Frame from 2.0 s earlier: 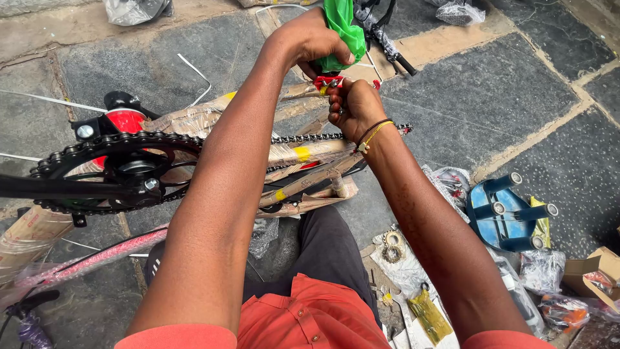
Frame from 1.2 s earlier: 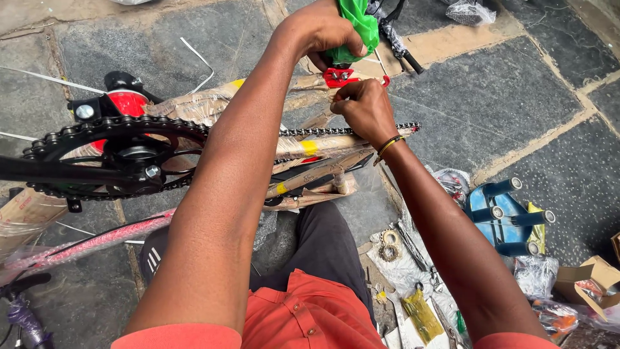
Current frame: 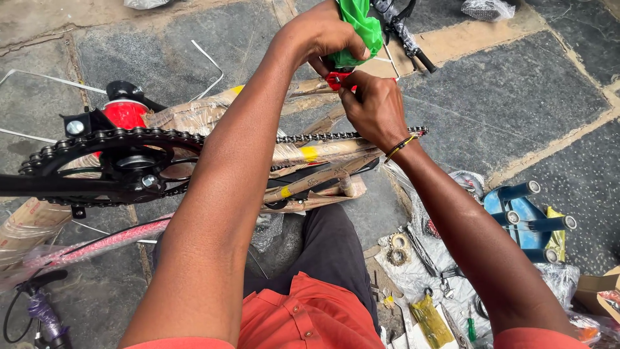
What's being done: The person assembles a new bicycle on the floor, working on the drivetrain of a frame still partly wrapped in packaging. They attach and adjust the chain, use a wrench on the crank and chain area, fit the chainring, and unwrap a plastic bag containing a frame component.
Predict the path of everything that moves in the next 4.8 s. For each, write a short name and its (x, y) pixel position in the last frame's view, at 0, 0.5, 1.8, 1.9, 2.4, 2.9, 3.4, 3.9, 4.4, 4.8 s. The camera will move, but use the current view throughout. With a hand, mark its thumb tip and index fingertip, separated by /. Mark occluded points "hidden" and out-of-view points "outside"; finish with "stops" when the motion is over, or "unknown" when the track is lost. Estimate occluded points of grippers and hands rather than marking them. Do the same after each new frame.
kickstand wrapped in green plastic: (358, 26) (355, 25) (357, 28) (359, 26) (351, 21) (356, 23) outside outside outside outside
red bicycle frame in packaging, with chain: (194, 153) (191, 155) (192, 154) (194, 153) (194, 140) (183, 102) outside outside outside outside
left hand: (363, 60)/(359, 36) (361, 60)/(355, 36) (359, 58)/(350, 41) (361, 60)/(354, 38) (353, 42)/(344, 31) (376, 23)/(363, 29) outside outside outside outside
right hand: (343, 91)/(344, 84) (351, 103)/(348, 99) (349, 98)/(344, 78) (346, 100)/(342, 82) (459, 269)/(451, 259) (448, 113)/(437, 108) outside outside (361, 10)/(354, 13) outside

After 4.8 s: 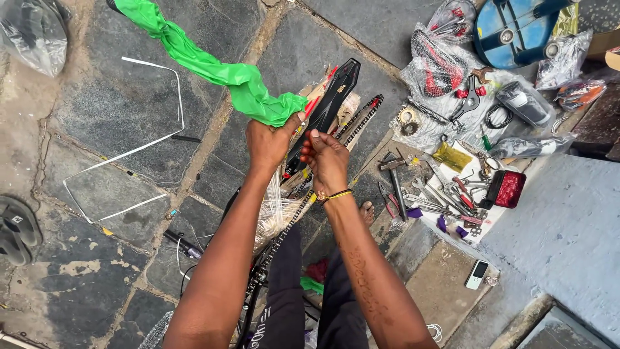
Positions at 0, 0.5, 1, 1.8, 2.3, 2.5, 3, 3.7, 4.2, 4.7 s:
kickstand wrapped in green plastic: (215, 70) (216, 69) (219, 66) (224, 66) (226, 67) (228, 65) (238, 62) (244, 61) (241, 66) (244, 67)
right hand: (315, 134)/(310, 135) (304, 131)/(310, 124) (304, 126)/(306, 125) (300, 131)/(302, 128) (314, 120)/(302, 132) (309, 126)/(300, 137) (306, 134)/(298, 135) (318, 120)/(304, 133) (308, 122)/(306, 121) (307, 131)/(305, 130)

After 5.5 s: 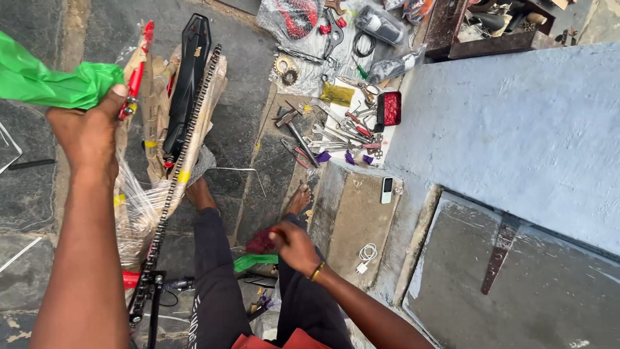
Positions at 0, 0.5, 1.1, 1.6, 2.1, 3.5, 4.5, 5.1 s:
kickstand wrapped in green plastic: (44, 82) hidden hidden hidden hidden hidden (58, 92) (58, 92)
red bicycle frame in packaging, with chain: (140, 228) (181, 218) stops
long offset ring spanner: hidden hidden (335, 130) (319, 141) (297, 165) (292, 172) (301, 178) (269, 266)
small open-ended spanner: hidden hidden hidden hidden hidden (325, 150) (309, 167) (263, 234)
left hand: (125, 86)/(106, 76) (287, 195)/(283, 188) (318, 167)/(314, 164) (311, 155)/(302, 152) (291, 153)/(294, 159) (286, 158)/(290, 157) (300, 169)/(305, 164) (266, 238)/(273, 234)
right hand: (271, 235)/(273, 231) (349, 193)/(351, 193) (335, 135)/(335, 127) (321, 149)/(321, 144) (309, 168)/(306, 166) (319, 156)/(322, 148) (311, 172)/(308, 165) (282, 235)/(276, 229)

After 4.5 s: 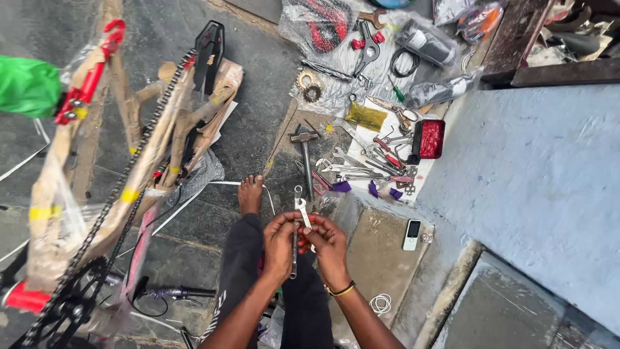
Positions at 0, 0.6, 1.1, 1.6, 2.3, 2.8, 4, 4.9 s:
long offset ring spanner: (294, 235) outside outside outside outside outside (15, 299) (40, 211)
small open-ended spanner: (306, 221) (185, 336) outside outside (61, 183) (70, 173) (20, 183) (15, 197)
left hand: (295, 222)/(302, 215) (185, 348)/(203, 339) outside outside (58, 194)/(63, 190) (62, 175)/(70, 166) (20, 185)/(21, 179) (8, 196)/(11, 184)
right hand: (307, 228)/(306, 218) (218, 343)/(215, 327) (49, 320)/(64, 340) (1, 330)/(22, 341) (188, 325)/(181, 342) (160, 332)/(153, 347) (10, 320)/(17, 318) (20, 202)/(36, 195)

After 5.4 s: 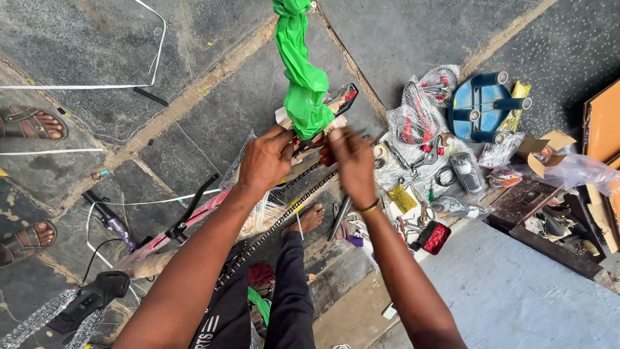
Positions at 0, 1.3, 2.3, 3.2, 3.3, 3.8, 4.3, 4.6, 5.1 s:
long offset ring spanner: (341, 145) (326, 172) (353, 125) (288, 177) (329, 155) (336, 169) (303, 184) (322, 163) (331, 168)
right hand: (334, 132)/(327, 142) (319, 170)/(321, 169) (375, 96)/(362, 114) (276, 194)/(283, 180) (328, 149)/(321, 151) (342, 163)/(337, 166) (295, 192)/(297, 184) (320, 165)/(317, 164) (334, 167)/(332, 169)

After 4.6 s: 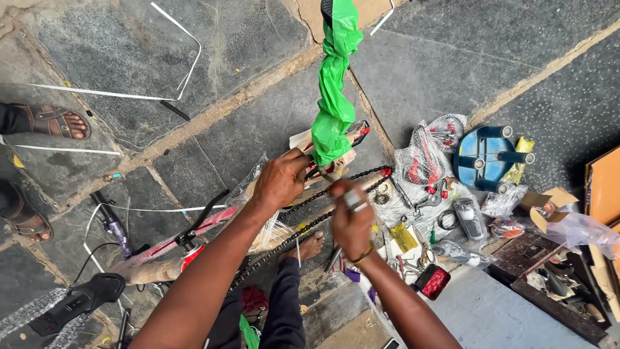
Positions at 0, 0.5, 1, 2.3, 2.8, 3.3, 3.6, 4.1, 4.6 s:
red bicycle frame in packaging, with chain: (231, 235) (231, 235) (231, 235) (233, 232) (221, 232) (216, 223) (217, 223) (219, 227) (221, 221)
long offset ring spanner: (341, 189) (349, 195) (323, 196) (342, 185) (348, 172) (346, 186) (340, 186) (345, 181) (352, 173)
left hand: (303, 171)/(311, 161) (304, 165)/(310, 159) (305, 167)/(314, 158) (298, 170)/(307, 163) (288, 187)/(301, 171) (290, 182)/(302, 169) (291, 181)/(304, 167) (290, 182)/(306, 165) (292, 177)/(308, 160)
right hand: (340, 190)/(336, 189) (352, 194)/(348, 195) (317, 205)/(314, 200) (347, 200)/(344, 182) (358, 175)/(361, 167) (371, 201)/(359, 184) (358, 198)/(353, 185) (363, 190)/(363, 182) (371, 174)/(361, 166)

